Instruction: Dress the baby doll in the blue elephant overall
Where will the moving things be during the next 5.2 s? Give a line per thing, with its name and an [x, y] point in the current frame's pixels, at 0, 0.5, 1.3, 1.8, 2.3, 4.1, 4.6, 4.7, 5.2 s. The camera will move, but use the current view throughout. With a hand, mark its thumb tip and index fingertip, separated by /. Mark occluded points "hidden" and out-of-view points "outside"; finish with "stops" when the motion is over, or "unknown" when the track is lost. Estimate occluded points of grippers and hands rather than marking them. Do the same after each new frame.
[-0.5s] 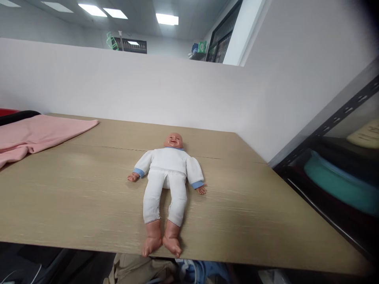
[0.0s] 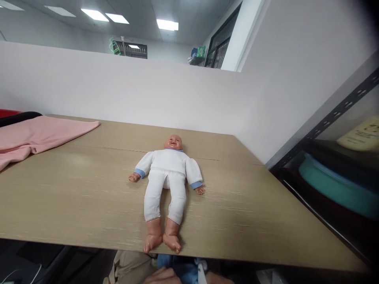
blue elephant overall: [200, 269] [200, 274] [195, 262] [197, 256] [183, 256] [163, 259] [155, 258] [151, 256] [149, 259]

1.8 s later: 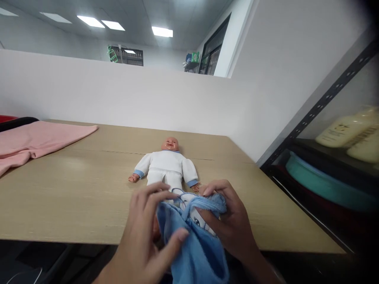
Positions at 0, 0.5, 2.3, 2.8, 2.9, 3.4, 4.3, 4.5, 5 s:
blue elephant overall: [192, 237] [180, 237] [163, 246] [157, 244] [153, 243] [151, 245] [158, 236] [163, 231] [156, 232]
left hand: [177, 218]/[174, 193] [173, 204]/[172, 209] [156, 228]/[155, 211] [148, 201]/[157, 205] [148, 205]/[155, 215] [132, 222]/[149, 222] [142, 219]/[144, 235] unknown
right hand: [198, 202]/[206, 197] [184, 201]/[190, 194] unknown

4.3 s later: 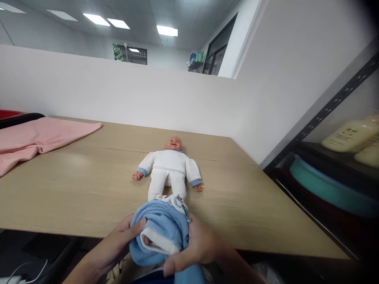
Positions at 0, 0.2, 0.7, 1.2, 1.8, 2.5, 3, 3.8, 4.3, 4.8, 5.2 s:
blue elephant overall: [163, 233] [167, 228] [159, 230] [160, 231] [161, 229] [163, 226] [166, 218] [169, 212] [167, 201] [171, 209] [171, 211]
right hand: [164, 281]/[150, 218] [164, 223]/[165, 204] [164, 236]/[160, 216] [169, 238]/[168, 234] [168, 227]/[161, 215] [168, 222]/[164, 213] [170, 220]/[166, 201] [170, 213]/[165, 198] [165, 201]/[167, 197] [178, 195]/[172, 184] [182, 195]/[173, 188]

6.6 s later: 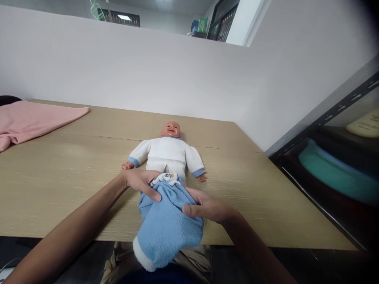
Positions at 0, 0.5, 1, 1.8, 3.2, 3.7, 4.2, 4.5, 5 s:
blue elephant overall: [169, 218] [165, 214] [169, 207] [171, 202] [175, 205] [178, 215] [178, 221] stops
left hand: [159, 202]/[171, 196] [170, 196]/[175, 191] [161, 201]/[171, 195] [169, 181]/[173, 187] [172, 211]/[178, 200] [173, 211]/[179, 197] [169, 220]/[184, 195] [170, 218]/[185, 193] [171, 221]/[187, 195]
right hand: [181, 209]/[164, 193] [172, 222]/[161, 198] [187, 202]/[171, 194] [189, 194]/[184, 210] [185, 198]/[182, 185] [188, 213]/[188, 195] [187, 226]/[183, 213] [190, 230]/[188, 215] [196, 230]/[193, 215]

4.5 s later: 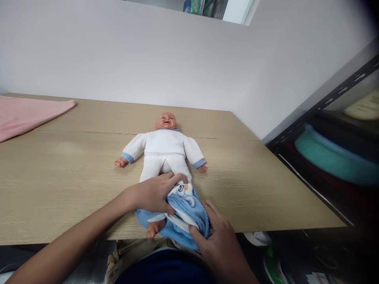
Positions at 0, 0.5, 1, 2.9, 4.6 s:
blue elephant overall: [179, 215] [181, 216] [177, 212] [172, 194] [168, 174]
left hand: [170, 212]/[185, 186] [172, 215]/[187, 187] [171, 206]/[188, 180] [153, 196]/[150, 190] [148, 148]/[150, 152]
right hand: [191, 222]/[189, 207] [198, 222]/[194, 207] [188, 221]/[187, 200] [186, 171]/[185, 169] [186, 152]/[185, 154]

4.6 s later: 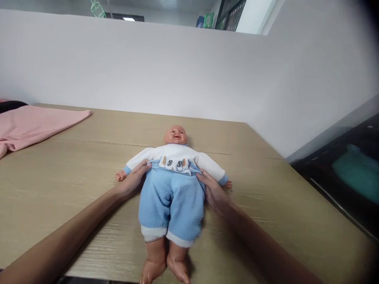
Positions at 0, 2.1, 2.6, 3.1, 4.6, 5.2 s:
baby doll in white top: [174, 172] [177, 164] [176, 163] [176, 166] [177, 170] [175, 160]
blue elephant overall: [173, 196] [177, 188] [175, 186] [176, 191] [174, 185] [173, 182]
left hand: [153, 164]/[155, 167] [159, 159]/[165, 159] [151, 151]/[158, 153] [156, 154]/[156, 159] [154, 158]/[154, 162] [145, 170]/[148, 167]
right hand: [195, 172]/[192, 173] [197, 164]/[193, 168] unknown

